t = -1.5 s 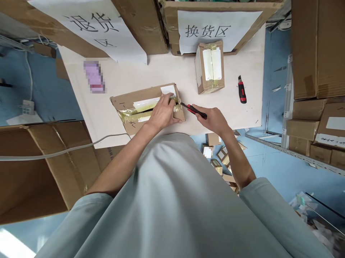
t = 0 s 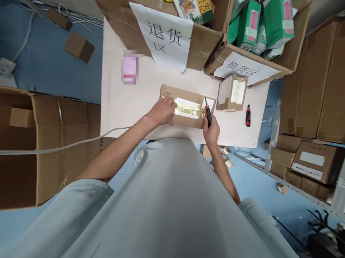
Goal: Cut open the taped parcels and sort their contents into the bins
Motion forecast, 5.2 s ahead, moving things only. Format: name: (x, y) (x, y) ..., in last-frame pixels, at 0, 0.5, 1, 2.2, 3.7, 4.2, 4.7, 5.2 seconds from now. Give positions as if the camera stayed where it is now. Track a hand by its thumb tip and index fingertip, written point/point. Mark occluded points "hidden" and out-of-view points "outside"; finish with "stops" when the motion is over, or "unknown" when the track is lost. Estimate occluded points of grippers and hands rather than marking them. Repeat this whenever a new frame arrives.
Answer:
long taped cardboard box: (187, 108) (184, 111) (176, 114) (170, 118) (186, 96) (193, 97) (180, 121) (184, 116)
red and black utility knife: (208, 114) (206, 111) (202, 112) (156, 124) (189, 83) (196, 71) (170, 97) (192, 73)
left hand: (175, 126)/(177, 108) (170, 129)/(171, 115) (161, 123)/(172, 117) (151, 130)/(160, 127) (169, 109)/(168, 101) (171, 99)/(173, 94) (161, 121)/(159, 119) (160, 124)/(160, 114)
right hand: (207, 119)/(208, 111) (205, 117)/(210, 110) (199, 115)/(205, 104) (162, 128)/(159, 118) (187, 97)/(189, 80) (192, 92)/(197, 74) (172, 106)/(178, 102) (185, 91)/(194, 82)

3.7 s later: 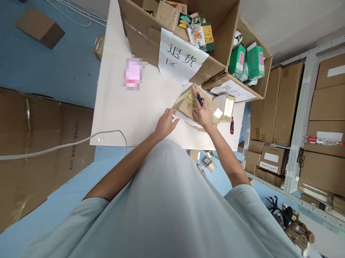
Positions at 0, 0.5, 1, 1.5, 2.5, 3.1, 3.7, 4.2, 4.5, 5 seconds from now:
long taped cardboard box: (194, 109) (197, 109) (187, 129) (191, 125) (175, 126) (176, 121) (178, 126) (180, 124) (179, 128) (171, 125)
red and black utility knife: (199, 99) (204, 90) (183, 109) (203, 93) (206, 133) (200, 138) stops
left hand: (178, 119)/(178, 111) (180, 110)/(181, 106) (170, 130)/(168, 128) (168, 132)/(168, 123) (165, 110)/(172, 105) (183, 131)/(180, 128) (182, 147)/(180, 146) (176, 138)/(169, 139) (178, 136)/(177, 129) (182, 130)/(183, 124)
right hand: (194, 110)/(196, 96) (197, 105)/(201, 91) (182, 116)/(186, 113) (195, 105)/(200, 98) (203, 139)/(202, 133) (196, 115)/(192, 111) (192, 123)/(189, 113) (193, 139)/(192, 133) (200, 147)/(204, 132) (194, 146)/(201, 129)

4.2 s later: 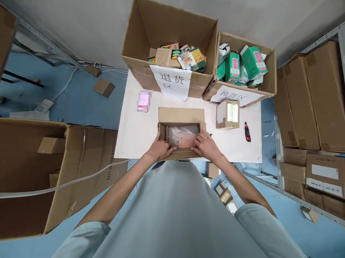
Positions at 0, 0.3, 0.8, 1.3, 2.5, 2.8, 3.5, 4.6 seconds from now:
long taped cardboard box: (182, 135) (182, 139) (177, 137) (178, 133) (179, 108) stops
flat pink product box: (186, 141) (186, 141) (191, 139) (190, 126) (226, 142) (221, 145) (212, 139) (206, 143)
clear plastic bag: (181, 136) (181, 136) (183, 133) (186, 129) (228, 147) (222, 153) (237, 148) (212, 122)
left hand: (175, 148)/(171, 150) (179, 147)/(179, 140) (187, 141)/(188, 135) (186, 127)/(184, 126) (217, 146)/(221, 142) (212, 150)/(216, 146) (210, 145)/(208, 139) (201, 121)/(203, 115)
right hand: (191, 148)/(191, 142) (202, 157)/(205, 140) (197, 156)/(203, 137) (194, 145)/(201, 131) (224, 146)/(224, 145) (220, 148)/(219, 148) (233, 151)/(230, 150) (202, 135)/(214, 115)

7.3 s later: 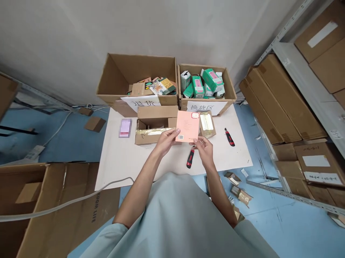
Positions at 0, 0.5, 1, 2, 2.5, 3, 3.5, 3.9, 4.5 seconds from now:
flat pink product box: (188, 127) (178, 122) (164, 133) (165, 134) (168, 137) (167, 137) (167, 149) (165, 86) (165, 86)
left hand: (180, 130)/(184, 132) (176, 141)/(177, 134) (141, 140)/(147, 133) (132, 140)/(129, 142) (136, 141)/(141, 137) (136, 138)/(141, 143) (145, 147)/(148, 143) (110, 93)/(107, 83) (137, 136)/(139, 136)
right hand: (194, 139)/(194, 139) (171, 134)/(171, 129) (159, 138)/(160, 133) (156, 138)/(158, 130) (157, 141)/(159, 136) (154, 138)/(160, 144) (156, 150)/(159, 146) (152, 103)/(154, 98) (177, 134)/(177, 133)

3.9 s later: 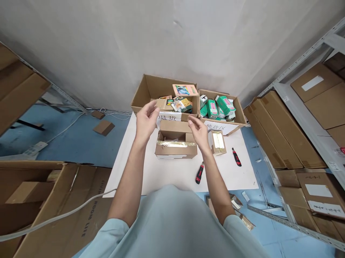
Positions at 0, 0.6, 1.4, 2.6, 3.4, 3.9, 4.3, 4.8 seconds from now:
long taped cardboard box: (176, 141) (177, 141) (209, 174) outside hidden hidden hidden hidden
small taped cardboard box: (218, 142) (218, 142) (218, 142) (218, 142) (218, 142) (218, 142) (217, 141) (204, 145)
left hand: (160, 109)/(156, 102) (158, 145)/(158, 145) (184, 163)/(185, 160) outside (190, 180)/(192, 172) (183, 160)/(183, 154) (187, 162)/(184, 158) (178, 165)/(174, 160)
right hand: (189, 121)/(188, 116) (196, 147)/(193, 146) (214, 218)/(213, 206) outside (221, 187)/(219, 184) (211, 156)/(218, 154) (212, 150)/(219, 146) (206, 157)/(210, 149)

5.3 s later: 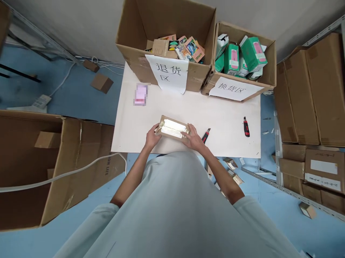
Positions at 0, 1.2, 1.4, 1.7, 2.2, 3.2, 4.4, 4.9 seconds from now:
small taped cardboard box: (174, 129) (177, 132) (178, 132) (178, 132) (179, 129) (189, 128) (178, 129) (178, 134)
left hand: (161, 135)/(160, 123) (162, 130)/(162, 128) (159, 135)/(161, 133) (162, 144)/(163, 139) (165, 126)/(163, 126) (189, 139)/(190, 131) (165, 132)/(161, 133) (164, 136)/(161, 135)
right hand: (183, 142)/(180, 133) (190, 132)/(192, 131) (195, 135)/(193, 135) (191, 143)/(190, 140) (194, 128)/(194, 131) (207, 131)/(204, 133) (192, 128)/(191, 129) (192, 134)/(191, 134)

